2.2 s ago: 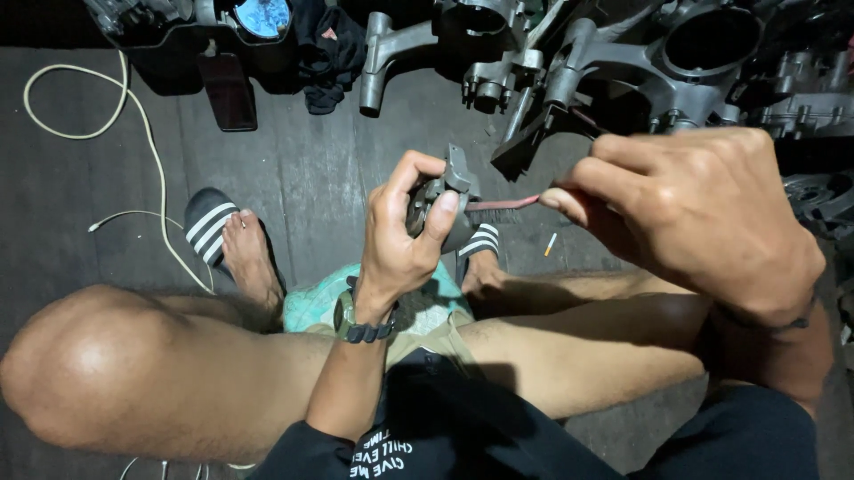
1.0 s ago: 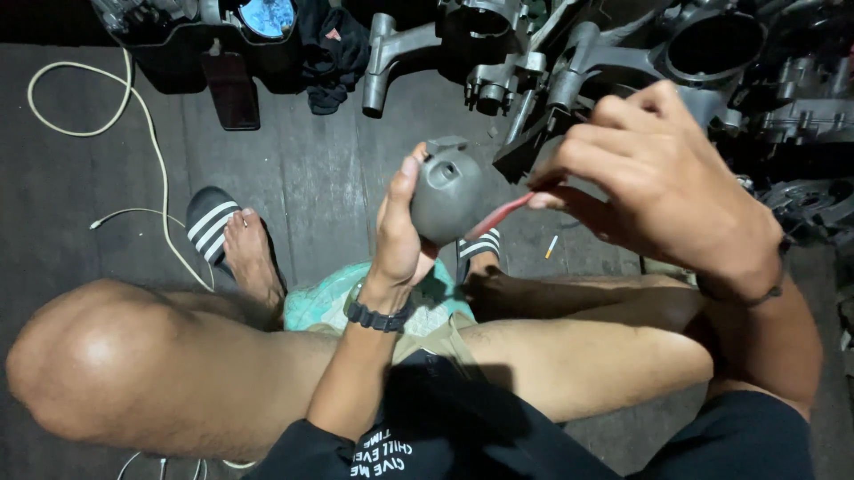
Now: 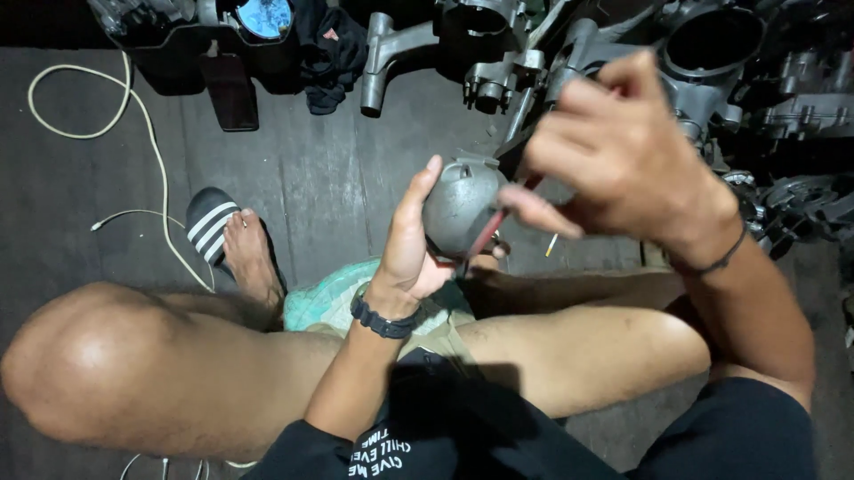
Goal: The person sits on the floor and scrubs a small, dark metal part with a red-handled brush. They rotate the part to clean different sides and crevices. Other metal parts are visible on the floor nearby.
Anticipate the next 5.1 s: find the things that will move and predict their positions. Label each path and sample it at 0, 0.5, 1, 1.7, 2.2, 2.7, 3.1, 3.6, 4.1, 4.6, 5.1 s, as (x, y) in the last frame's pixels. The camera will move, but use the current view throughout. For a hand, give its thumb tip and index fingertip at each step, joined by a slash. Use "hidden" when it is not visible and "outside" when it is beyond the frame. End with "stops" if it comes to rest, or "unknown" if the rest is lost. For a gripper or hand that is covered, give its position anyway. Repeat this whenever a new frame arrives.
red-handled brush: (499, 220) (480, 256) (477, 253) (525, 171) (529, 173) (507, 161) (492, 211) (513, 183) (532, 166) (525, 173) (506, 204)
left hand: (430, 163)/(485, 172) (433, 169)/(466, 172) (429, 166)/(472, 174) (436, 167)/(483, 172) (442, 169)/(481, 171) (423, 164)/(470, 167) (429, 168)/(487, 170) (432, 169)/(486, 174) (434, 172)/(485, 179) (440, 173)/(489, 178) (442, 174)/(498, 183)
right hand: (492, 178)/(551, 170) (482, 195)/(527, 200) (483, 188)/(533, 193) (545, 102)/(594, 118) (545, 105)/(598, 115) (536, 90)/(569, 105) (495, 144)/(558, 141) (533, 110)/(584, 125) (575, 95)/(618, 126) (555, 95)/(598, 117) (529, 121)/(582, 144)

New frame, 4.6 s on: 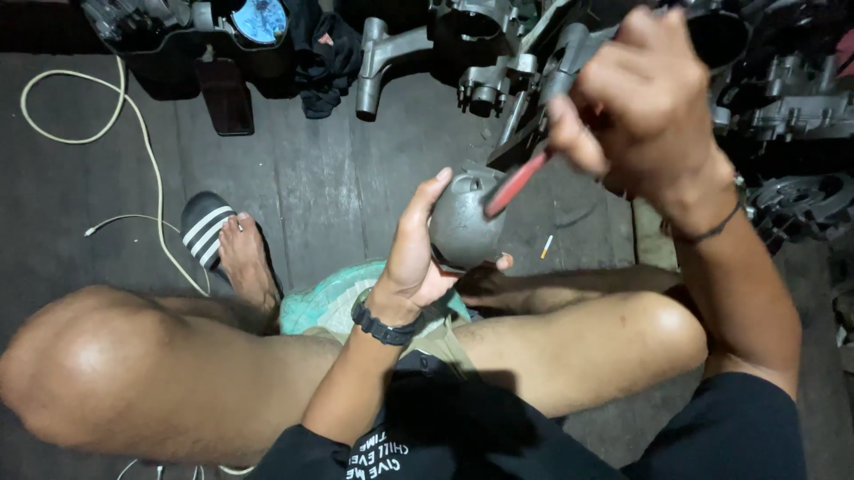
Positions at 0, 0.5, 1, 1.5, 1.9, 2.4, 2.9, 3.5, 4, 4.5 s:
red-handled brush: (526, 173) (506, 203) (493, 221) (478, 250) (495, 223) (480, 253) (484, 257) (533, 176) (546, 158) (527, 198)
left hand: (441, 173)/(489, 178) (443, 174)/(499, 183) (444, 172)/(491, 178) (439, 170)/(479, 180) (431, 167)/(486, 177) (435, 170)/(475, 176) (438, 174)/(470, 181) (443, 171)/(498, 175) (439, 173)/(493, 191) (441, 173)/(500, 184)
right hand: (555, 96)/(598, 117) (529, 121)/(582, 144) (518, 137)/(571, 157) (494, 165)/(541, 184) (516, 138)/(570, 162) (487, 173)/(535, 186) (491, 176)/(541, 189) (564, 88)/(614, 115) (580, 71)/(631, 107) (556, 114)/(605, 141)

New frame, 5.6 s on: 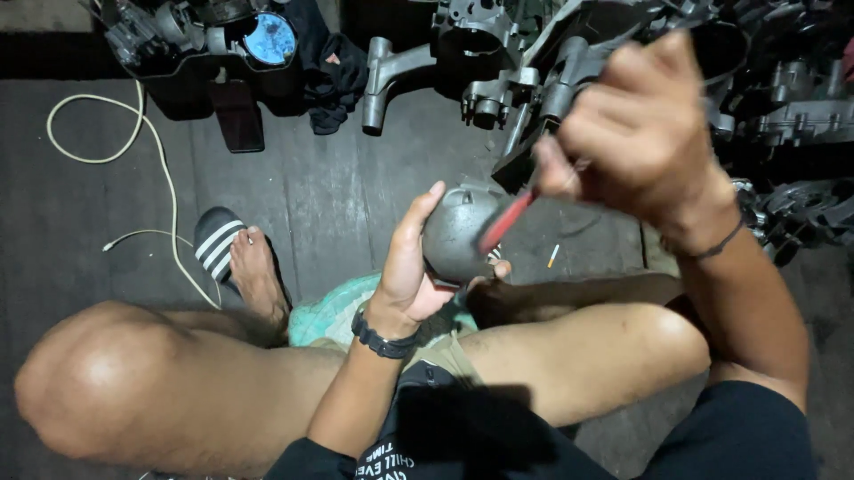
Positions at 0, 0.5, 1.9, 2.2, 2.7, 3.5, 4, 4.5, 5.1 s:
red-handled brush: (515, 211) (520, 198) (524, 180) (492, 231) (530, 192) (516, 196) (483, 253) (459, 275) (508, 189)
left hand: (435, 187)/(486, 194) (432, 188)/(481, 197) (434, 183)/(482, 191) (436, 187)/(491, 199) (438, 193)/(485, 200) (426, 193)/(484, 198) (421, 187)/(472, 196) (422, 189)/(476, 203) (419, 184)/(471, 187)
right hand: (545, 122)/(597, 152) (545, 113)/(588, 139) (553, 92)/(598, 121) (508, 141)/(560, 169) (565, 106)/(617, 140) (540, 110)/(594, 140) (502, 165)/(553, 190) (461, 196)/(512, 206) (527, 105)/(585, 133)

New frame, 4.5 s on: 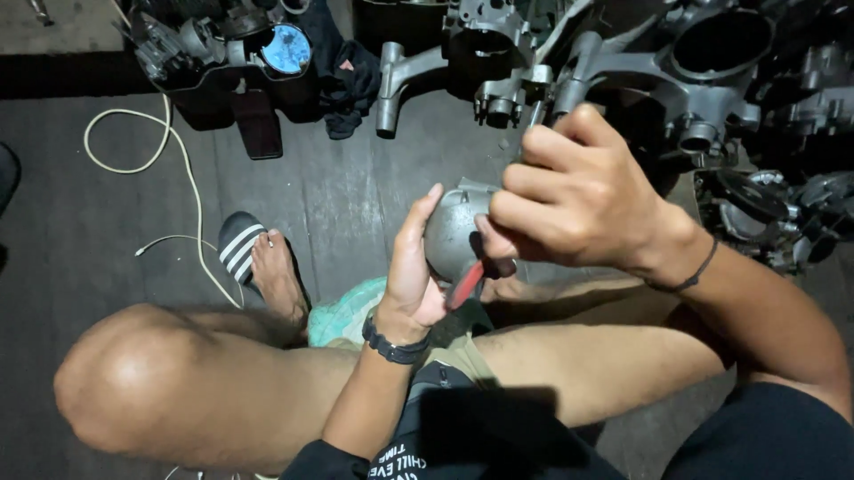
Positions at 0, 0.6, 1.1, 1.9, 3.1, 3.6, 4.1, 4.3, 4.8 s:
rounded gray metal cover: (459, 232) (459, 232) (463, 238) (477, 231) (478, 230) (479, 237) (485, 245) (486, 241) (493, 250)
red-handled brush: (471, 277) (520, 191) (511, 210) (509, 238) (501, 267) (533, 219) (547, 202) (514, 264) (563, 190)
left hand: (434, 192)/(489, 205) (431, 187)/(483, 189) (436, 192)/(490, 198) (442, 188)/(499, 192) (452, 185)/(505, 196) (452, 190)/(508, 203) (462, 198)/(506, 207) (464, 194)/(507, 204) (468, 199)/(522, 220)
right hand: (472, 199)/(524, 208) (538, 105)/(598, 132) (530, 131)/(571, 150) (531, 153)/(582, 177) (511, 191)/(562, 198) (557, 136)/(604, 164) (577, 125)/(621, 157) (534, 175)/(582, 207) (602, 109)/(646, 147)

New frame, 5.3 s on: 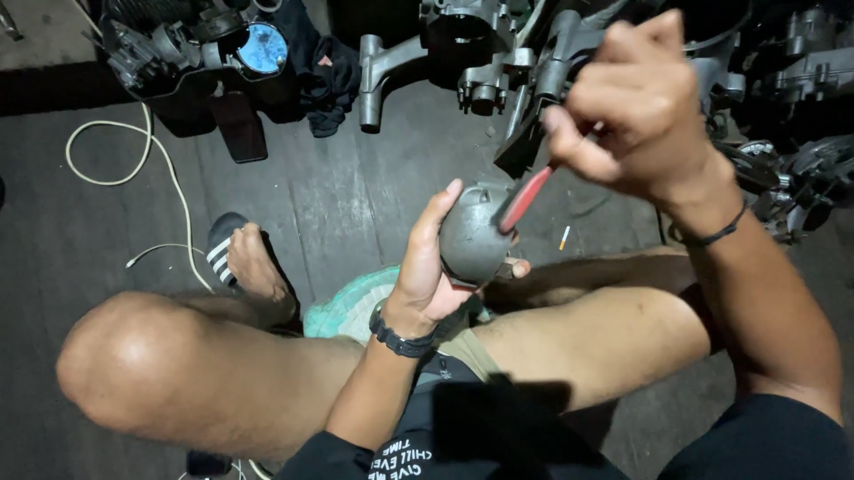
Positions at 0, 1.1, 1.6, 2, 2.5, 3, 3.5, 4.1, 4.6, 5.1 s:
red-handled brush: (534, 188) (558, 183) (515, 236) (504, 245) (505, 232) (499, 238) (495, 248) (489, 258) (507, 222) (510, 227)
left hand: (452, 186)/(497, 194) (464, 198)/(497, 202) (453, 191)/(503, 204) (454, 189)/(502, 203) (455, 180)/(501, 195) (453, 182)/(496, 193) (456, 181)/(499, 200) (453, 183)/(486, 203) (445, 186)/(502, 203) (447, 188)/(499, 196)
right hand: (555, 109)/(591, 136) (531, 148)/(608, 131) (511, 170)/(556, 179) (503, 174)/(556, 189) (501, 162)/(551, 178) (502, 164)/(552, 182) (498, 173)/(544, 188) (491, 179)/(538, 191) (516, 150)/(558, 163) (518, 152)/(564, 170)

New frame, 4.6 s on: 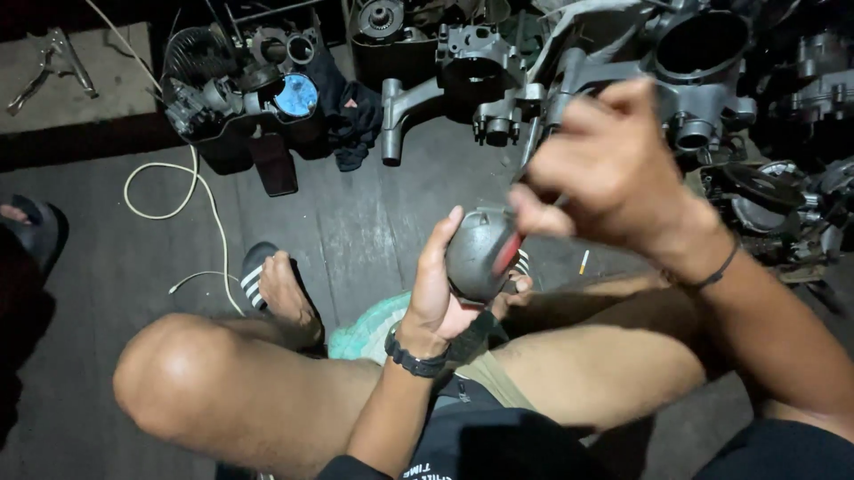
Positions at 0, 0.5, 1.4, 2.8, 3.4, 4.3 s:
red-handled brush: (511, 245) (514, 249) (486, 296) (485, 281) (528, 217) (492, 285)
right hand: (518, 178)/(557, 190) (520, 180)/(563, 196) (484, 224)/(541, 241) (487, 208)/(533, 223) (536, 151)/(577, 175) (498, 209)/(544, 230)

